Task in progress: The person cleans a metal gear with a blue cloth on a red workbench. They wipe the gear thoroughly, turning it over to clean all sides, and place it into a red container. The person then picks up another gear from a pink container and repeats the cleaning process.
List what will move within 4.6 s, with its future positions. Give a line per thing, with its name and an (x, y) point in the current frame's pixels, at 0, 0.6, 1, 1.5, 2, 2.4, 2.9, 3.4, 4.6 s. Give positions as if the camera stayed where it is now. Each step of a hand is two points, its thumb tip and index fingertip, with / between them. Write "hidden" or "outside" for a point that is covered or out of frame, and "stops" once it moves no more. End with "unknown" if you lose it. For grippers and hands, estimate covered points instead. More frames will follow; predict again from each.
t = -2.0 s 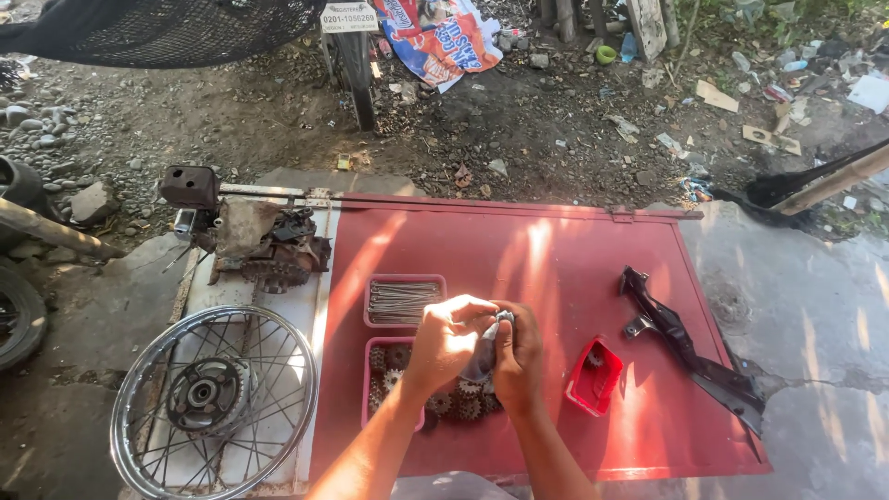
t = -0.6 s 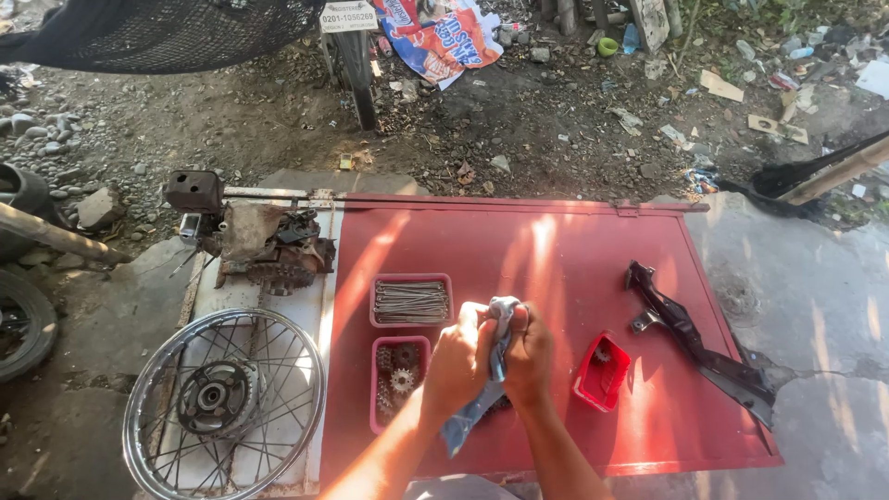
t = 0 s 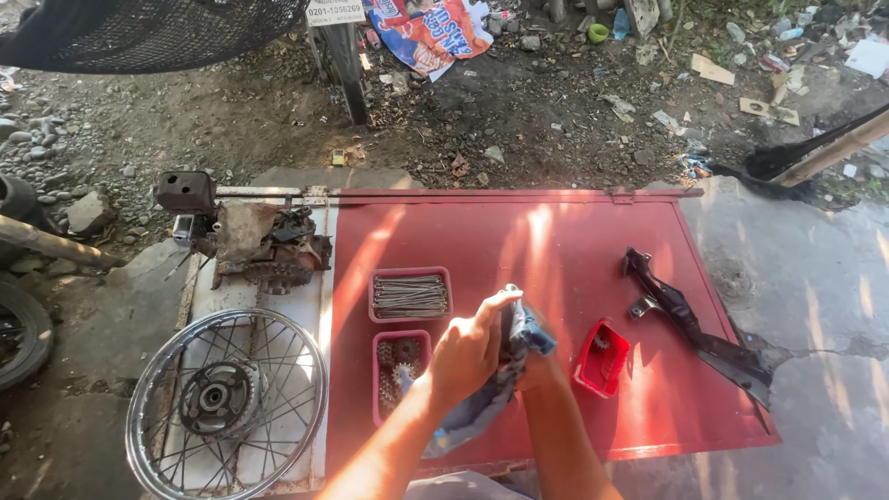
blue cloth rag: (500, 372) (486, 364) (503, 372) (491, 376) (506, 368) (503, 377) (548, 385) (594, 382) (538, 370)
dark metal gear: hidden (489, 310) (501, 323) (494, 319) (506, 341) (504, 324) (566, 328) (614, 342) (591, 311)
left hand: (497, 323)/(516, 295) (480, 313)/(483, 294) (499, 323)/(511, 306) (497, 316)/(482, 300) (493, 312)/(501, 324) (485, 301)/(495, 301) (549, 331)/(544, 309) (593, 351)/(587, 335) (582, 336)/(584, 319)
right hand: (548, 295)/(532, 308) (509, 310)/(485, 338) (519, 306)/(528, 350) (500, 314)/(491, 340) (546, 306)/(518, 343) (527, 341)/(524, 301) (569, 344)/(570, 329) (611, 361)/(611, 350) (580, 342)/(590, 336)

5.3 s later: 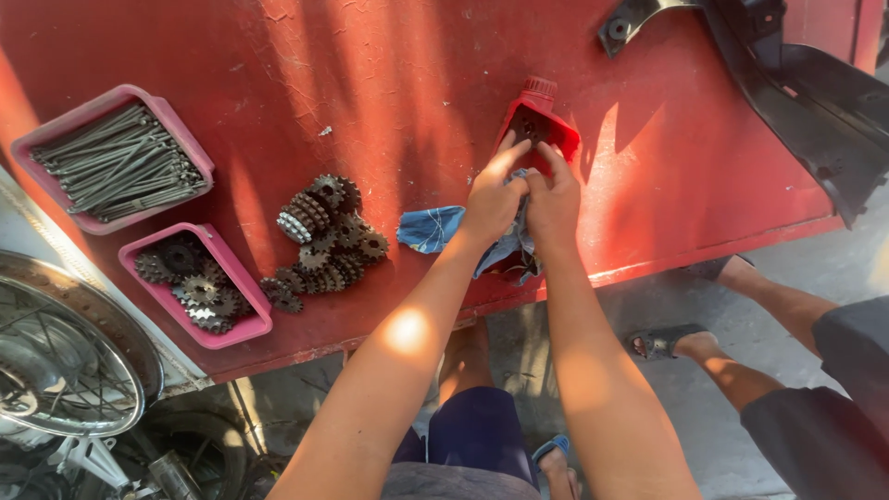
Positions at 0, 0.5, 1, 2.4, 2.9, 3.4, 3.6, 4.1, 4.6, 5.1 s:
blue cloth rag: (458, 233) (472, 249) (418, 259) (345, 311) outside outside outside outside outside outside
rusty silver metal gear: hidden hidden (365, 252) (320, 265) (62, 454) outside hidden hidden hidden hidden
left hand: (524, 185)/(531, 141) (456, 208)/(470, 187) (341, 255)/(348, 237) (315, 262)/(322, 251) outside/(41, 407) outside outside outside outside outside
right hand: (532, 175)/(543, 142) (477, 200)/(475, 193) (377, 248)/(374, 218) (323, 282)/(316, 267) (98, 480)/(122, 464) outside outside unknown

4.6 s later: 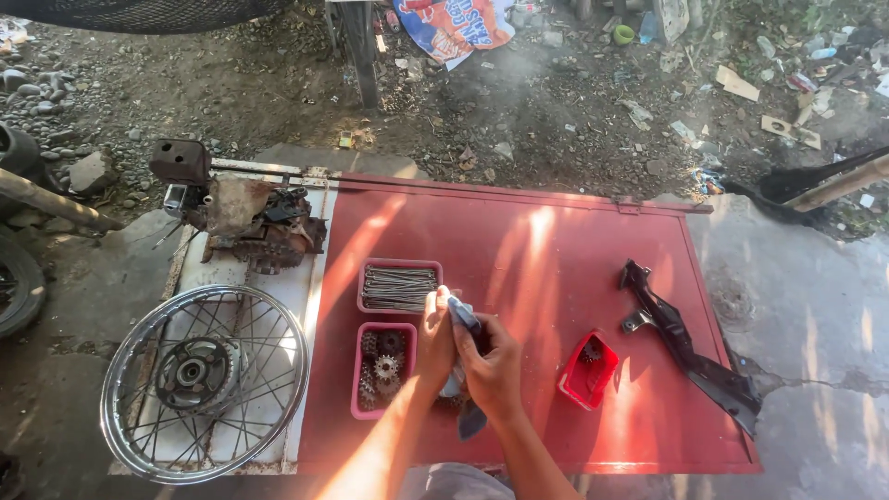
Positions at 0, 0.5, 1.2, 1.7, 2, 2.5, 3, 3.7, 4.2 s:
blue cloth rag: (465, 340) (465, 344) (469, 344) (475, 354) (476, 353) (481, 359) (457, 373) (468, 368) (479, 368)
left hand: (450, 287)/(457, 292) (452, 325)/(450, 299) (454, 288)/(466, 311) (475, 316)/(469, 284) (464, 305)/(489, 308) (462, 305)/(484, 312) (450, 315)/(445, 285) (465, 319)/(455, 286) (478, 323)/(470, 291)
right hand: (460, 327)/(459, 317) (459, 326)/(462, 321) (460, 323)/(474, 337) (477, 312)/(478, 304) (478, 309)/(478, 300) (480, 308)/(480, 301) (457, 344)/(453, 312) (467, 315)/(471, 306) (483, 295)/(486, 294)

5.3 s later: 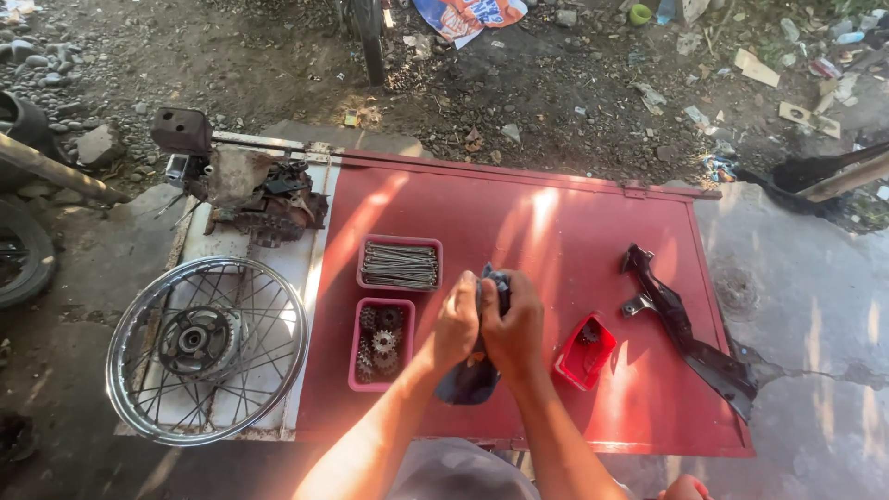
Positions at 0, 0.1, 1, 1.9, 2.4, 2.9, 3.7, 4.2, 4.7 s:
blue cloth rag: (476, 354) (466, 353) (465, 353) (482, 345) (490, 332) (475, 336) (485, 345) stops
rusty silver metal gear: hidden hidden hidden (462, 290) (471, 298) (464, 290) (475, 288) stops
left hand: (476, 298)/(471, 270) (466, 301)/(462, 268) (460, 276)/(473, 275) (443, 263)/(475, 271) (463, 279)/(481, 268) (461, 292)/(477, 269) (462, 265)/(489, 284) (468, 264)/(487, 291) (469, 275)/(502, 284)
right hand: (483, 283)/(489, 281) (466, 297)/(471, 295) (464, 307)/(459, 303) (514, 283)/(506, 285) (500, 290)/(510, 276) (467, 284)/(475, 286) (491, 289)/(493, 279) (478, 292)/(480, 288) (492, 297)/(491, 286)

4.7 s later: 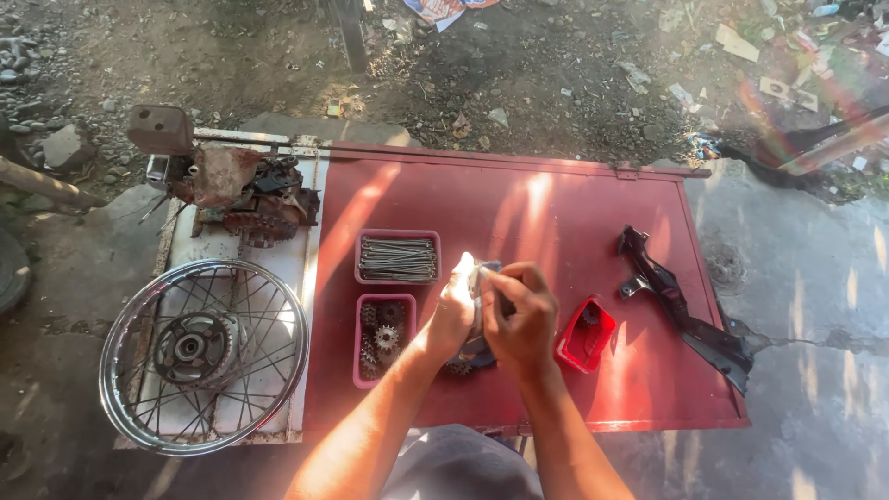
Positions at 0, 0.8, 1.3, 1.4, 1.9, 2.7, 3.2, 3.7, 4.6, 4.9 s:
blue cloth rag: (478, 333) (475, 333) (475, 333) (471, 336) (541, 302) (474, 308) (507, 299) (471, 332) (476, 327) (479, 323)
rusty silver metal gear: (472, 282) (472, 284) (473, 286) (475, 279) (472, 282) (475, 288) (477, 292) (456, 297) (462, 279) (462, 279)
left hand: (460, 267)/(494, 275) (483, 288)/(481, 265) (459, 270)/(489, 283) (461, 264)/(477, 289) (454, 255)/(496, 275) (457, 258)/(494, 267) (479, 253)/(497, 271) (458, 269)/(453, 267) (466, 298)/(473, 270) (457, 298)/(463, 271)
right hand: (487, 289)/(485, 278) (479, 295)/(475, 284) (483, 291)/(481, 280) (472, 293)/(469, 290) (614, 264)/(621, 253) (468, 305)/(482, 279) (510, 288)/(521, 264) (466, 298)/(474, 284) (477, 302)/(472, 289) (485, 295)/(483, 273)

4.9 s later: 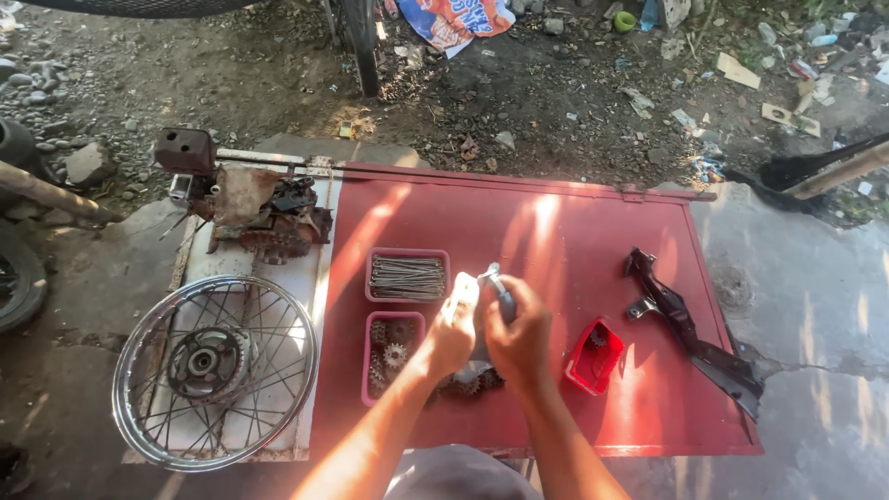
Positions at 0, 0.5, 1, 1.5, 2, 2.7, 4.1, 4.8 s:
blue cloth rag: (485, 333) (482, 341) (477, 349) (474, 357) (477, 348) (474, 332) (484, 336) (514, 324)
rusty silver metal gear: (468, 290) (467, 297) (467, 291) (468, 290) (467, 289) (465, 290) (474, 321) (463, 306)
left hand: (464, 309)/(470, 282) (468, 316)/(476, 287) (462, 310)/(476, 281) (475, 307)/(483, 281) (463, 310)/(472, 282) (457, 299)/(467, 278) (478, 290)/(482, 280) (454, 287)/(472, 286)
right hand: (491, 306)/(489, 285) (492, 308)/(486, 287) (477, 321)/(475, 300) (475, 301)/(475, 303) (480, 300)/(479, 295) (472, 305)/(464, 299) (481, 312)/(480, 305) (532, 297)/(547, 300)

